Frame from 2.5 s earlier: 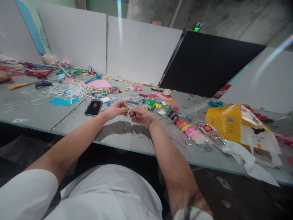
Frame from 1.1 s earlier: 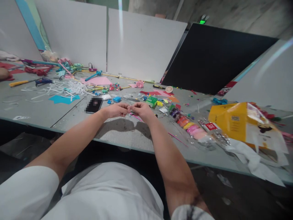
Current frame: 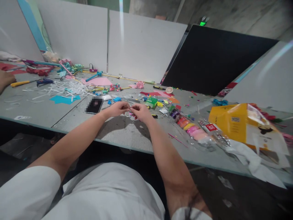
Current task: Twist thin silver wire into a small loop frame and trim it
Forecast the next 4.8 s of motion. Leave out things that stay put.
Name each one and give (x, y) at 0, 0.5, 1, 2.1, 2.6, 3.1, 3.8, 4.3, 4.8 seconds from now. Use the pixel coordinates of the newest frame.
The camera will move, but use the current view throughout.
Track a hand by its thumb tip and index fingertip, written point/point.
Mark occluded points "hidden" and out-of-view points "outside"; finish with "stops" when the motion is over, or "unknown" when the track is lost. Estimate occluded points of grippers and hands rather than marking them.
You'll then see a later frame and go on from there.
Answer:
left hand: (130, 110)/(128, 111) (127, 108)/(128, 110) (125, 107)/(126, 108) (122, 103)/(119, 105) (95, 109)/(91, 108) (94, 103)/(89, 105) (139, 107)/(135, 110) (132, 109)/(130, 109) (130, 108)/(127, 108)
right hand: (127, 110)/(130, 109) (128, 109)/(131, 110) (127, 105)/(131, 108) (128, 105)/(132, 108) (129, 106)/(131, 110) (128, 107)/(131, 111) (134, 105)/(137, 109) (129, 106)/(134, 109) (129, 106)/(132, 108)

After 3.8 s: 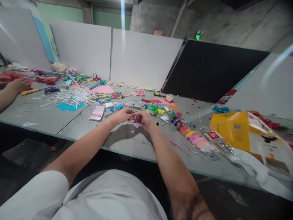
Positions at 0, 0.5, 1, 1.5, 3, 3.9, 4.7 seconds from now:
thin silver wire loop: (136, 117) (132, 117) (132, 118) (133, 117) (133, 121) (132, 121) (133, 126)
left hand: (141, 115)/(137, 117) (134, 116)/(132, 116) (133, 115)/(130, 115) (131, 116)/(129, 115) (130, 119)/(130, 119) (129, 122)/(129, 123) (130, 129)/(129, 126)
right hand: (136, 112)/(139, 116) (131, 113)/(136, 116) (131, 113)/(134, 115) (133, 114)/(134, 116) (133, 118)/(136, 119) (132, 115)/(132, 119) (131, 119)/(136, 128)

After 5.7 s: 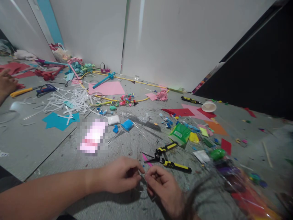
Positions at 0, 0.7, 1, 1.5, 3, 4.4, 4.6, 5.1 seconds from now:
thin silver wire loop: (143, 182) (139, 191) (141, 191) (141, 189) (133, 201) (140, 164) (142, 171) (143, 169)
left hand: (139, 181)/(143, 178) (138, 187)/(134, 184) (138, 186)/(134, 185) (137, 189)/(132, 188) (134, 196)/(134, 190) (143, 161)/(136, 158) (146, 168)/(136, 159) (147, 174)/(136, 164)
right hand: (144, 175)/(147, 182) (144, 183)/(145, 193) (144, 180)/(144, 189) (145, 184)/(144, 192) (132, 192)/(135, 194) (139, 161)/(143, 164) (139, 164)/(145, 165) (142, 155)/(148, 167)

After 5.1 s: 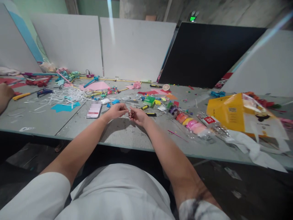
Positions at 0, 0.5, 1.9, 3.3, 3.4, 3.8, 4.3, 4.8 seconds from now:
left hand: (130, 111)/(125, 112) (130, 111)/(125, 112) (124, 112)/(125, 112) (129, 112)/(127, 113) (128, 112)/(127, 113) (126, 114)/(127, 114) (127, 114)/(126, 114) (128, 109)/(126, 109)
right hand: (127, 106)/(132, 112) (128, 106)/(135, 111) (127, 112)/(129, 113) (126, 113)/(128, 113) (126, 113)/(127, 113) (128, 115)/(128, 113) (128, 114)/(129, 114) (127, 109)/(129, 113)

